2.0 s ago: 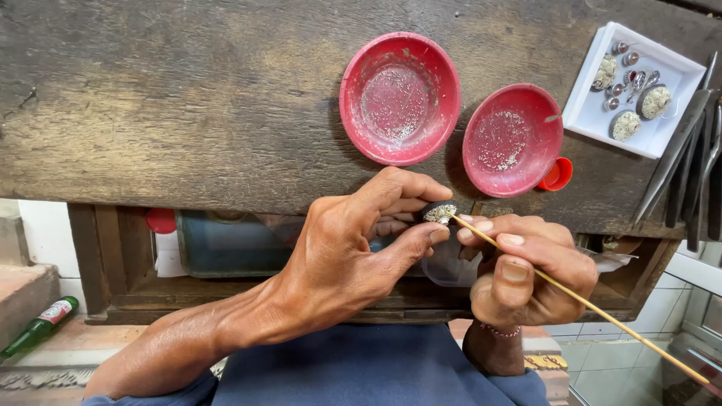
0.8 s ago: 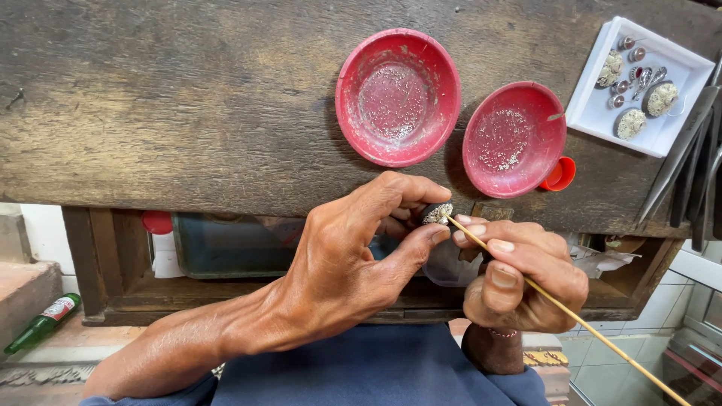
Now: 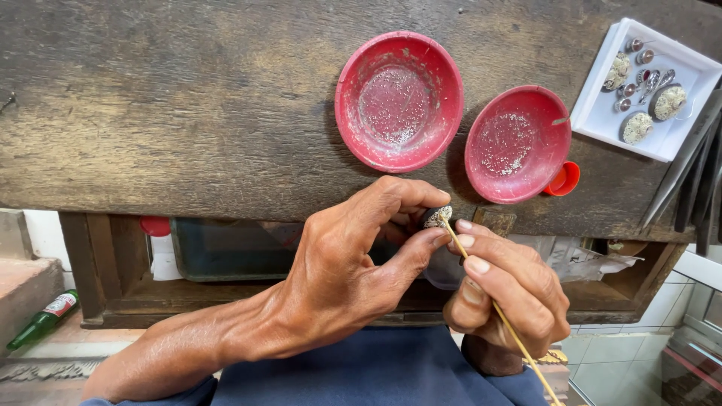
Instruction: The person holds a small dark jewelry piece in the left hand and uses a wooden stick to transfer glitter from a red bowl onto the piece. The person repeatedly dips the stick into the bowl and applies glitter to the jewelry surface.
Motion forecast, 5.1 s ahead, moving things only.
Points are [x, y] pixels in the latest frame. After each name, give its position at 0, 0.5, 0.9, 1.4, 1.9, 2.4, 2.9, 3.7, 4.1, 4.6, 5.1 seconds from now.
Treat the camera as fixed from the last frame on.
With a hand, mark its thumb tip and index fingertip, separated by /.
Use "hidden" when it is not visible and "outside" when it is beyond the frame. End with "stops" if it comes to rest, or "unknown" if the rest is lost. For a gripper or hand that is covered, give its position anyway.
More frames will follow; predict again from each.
thin wooden stick: [505, 320] [509, 318] [528, 321] [605, 247] [561, 200] [629, 229] [672, 234] [655, 226] [654, 224] [655, 228] [649, 229]
right hand: [478, 277]/[482, 269] [483, 279]/[486, 271] [502, 297]/[498, 275] [604, 195]/[589, 170] [554, 161]/[534, 123] [624, 209]/[591, 176] [619, 187]/[610, 178] [599, 179]/[592, 180] [596, 177]/[592, 176] [606, 187]/[591, 186] [598, 189]/[585, 187]

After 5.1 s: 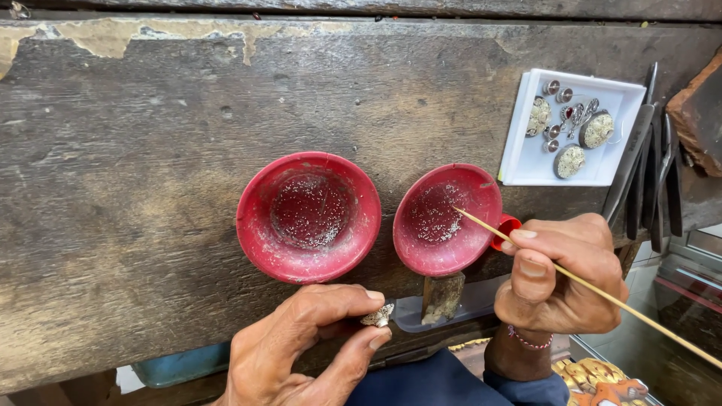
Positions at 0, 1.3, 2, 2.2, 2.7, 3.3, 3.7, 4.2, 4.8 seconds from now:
thin wooden stick: [589, 288] [591, 291] [595, 291] [605, 294] [585, 341] [550, 368] [547, 367] stops
left hand: [382, 330]/[370, 302] [382, 333]/[372, 301] [382, 334]/[372, 302] [383, 337]/[373, 305] [381, 342]/[372, 310] stops
right hand: [535, 249]/[526, 239] [529, 249]/[524, 237] [539, 254]/[528, 243] [557, 267]/[539, 253] [549, 330]/[529, 303] [499, 350]/[484, 316] [494, 346]/[481, 318] stops

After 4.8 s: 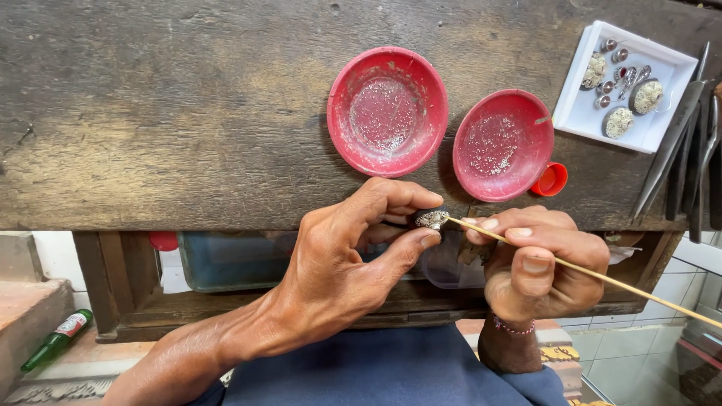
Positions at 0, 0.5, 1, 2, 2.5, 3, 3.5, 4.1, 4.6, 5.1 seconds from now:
thin wooden stick: [588, 272] [586, 271] [585, 273] [584, 279] [583, 280] [581, 281] [586, 281] [603, 286] [599, 286] [604, 294]
right hand: [537, 248]/[527, 237] [536, 248]/[527, 239] [537, 252]/[527, 239] [524, 250]/[521, 238] [525, 251]/[525, 238] [526, 254]/[525, 243] [542, 258]/[537, 245] [565, 255]/[558, 242] [555, 255]/[552, 241] [562, 253]/[561, 234]

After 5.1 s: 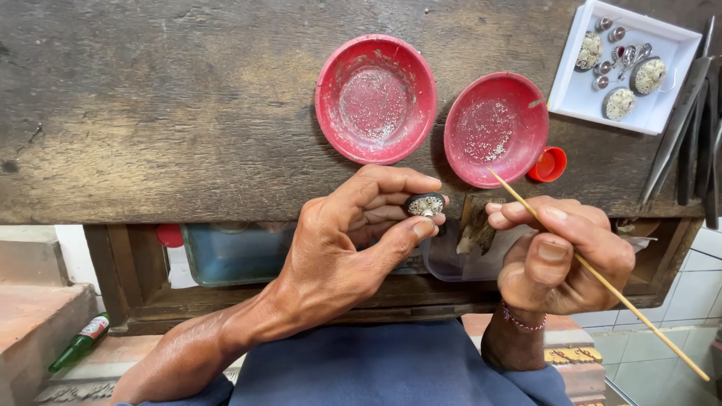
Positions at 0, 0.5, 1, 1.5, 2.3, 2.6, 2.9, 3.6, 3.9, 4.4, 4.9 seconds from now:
thin wooden stick: [600, 276] [598, 268] [691, 256] [668, 253] [681, 245] [677, 247] [621, 270] [586, 295] [584, 299] [580, 300] [578, 298]
right hand: [555, 237]/[556, 218] [562, 228]/[577, 214] [645, 212]/[630, 204] [606, 194]/[597, 188] [629, 199]/[612, 195] [636, 215]/[614, 209] [590, 243]/[575, 229] [523, 259]/[517, 240] [520, 259]/[513, 242] stops

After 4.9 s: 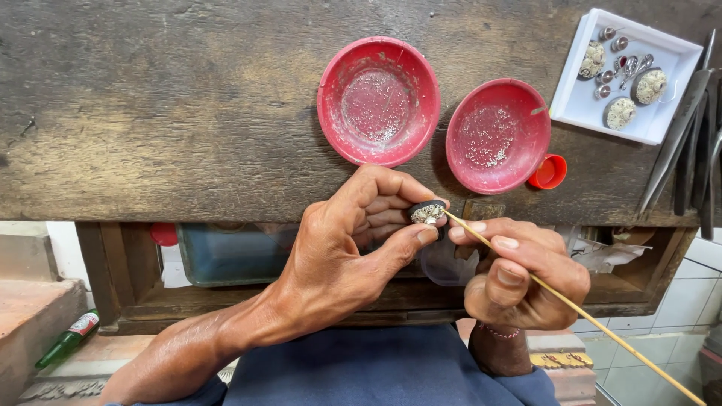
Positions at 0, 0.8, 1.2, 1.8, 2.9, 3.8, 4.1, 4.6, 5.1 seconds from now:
small dark oval jewelry piece: [428, 212] [431, 213] [429, 213] [429, 212] [430, 210] [429, 208] [420, 213] [411, 209] [408, 209]
thin wooden stick: [575, 308] [575, 310] [552, 312] [544, 309] [552, 302] [566, 296] [569, 254] [536, 220] [500, 208]
left hand: [430, 233]/[423, 200] [432, 235]/[427, 201] [433, 233]/[424, 200] [433, 233]/[423, 199] [430, 233]/[425, 201] [430, 232]/[426, 197] [424, 234]/[417, 201] [412, 230]/[411, 193] [410, 231]/[409, 191]
right hand: [514, 268]/[509, 249] [514, 267]/[505, 249] [502, 268]/[492, 250] [500, 273]/[494, 253] [505, 270]/[504, 250] [521, 260]/[523, 250] [533, 223]/[547, 221] [484, 177]/[490, 179] [445, 169]/[454, 167]

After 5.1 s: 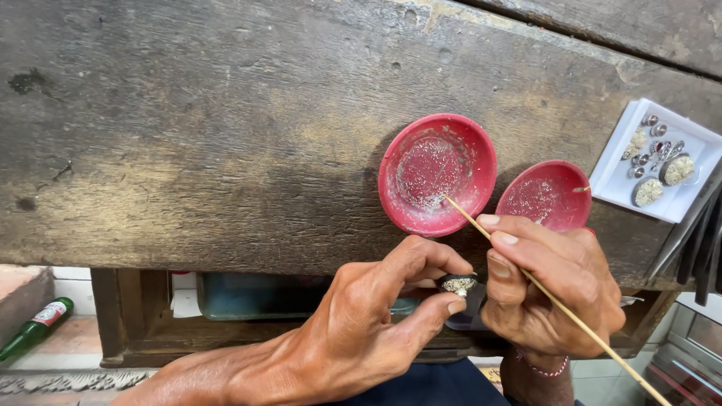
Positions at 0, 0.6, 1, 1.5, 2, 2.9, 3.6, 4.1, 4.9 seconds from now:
thin wooden stick: [558, 303] [555, 306] [612, 352] [619, 346] [618, 343] [614, 345] [611, 345] [644, 350] [645, 310]
right hand: [501, 251]/[508, 248] [495, 247]/[503, 248] [564, 318]/[567, 304] [570, 315]/[558, 302] [559, 308]/[550, 294] [559, 313]/[550, 297] [560, 313]/[555, 302] [598, 318]/[593, 305] [599, 275]/[595, 272]

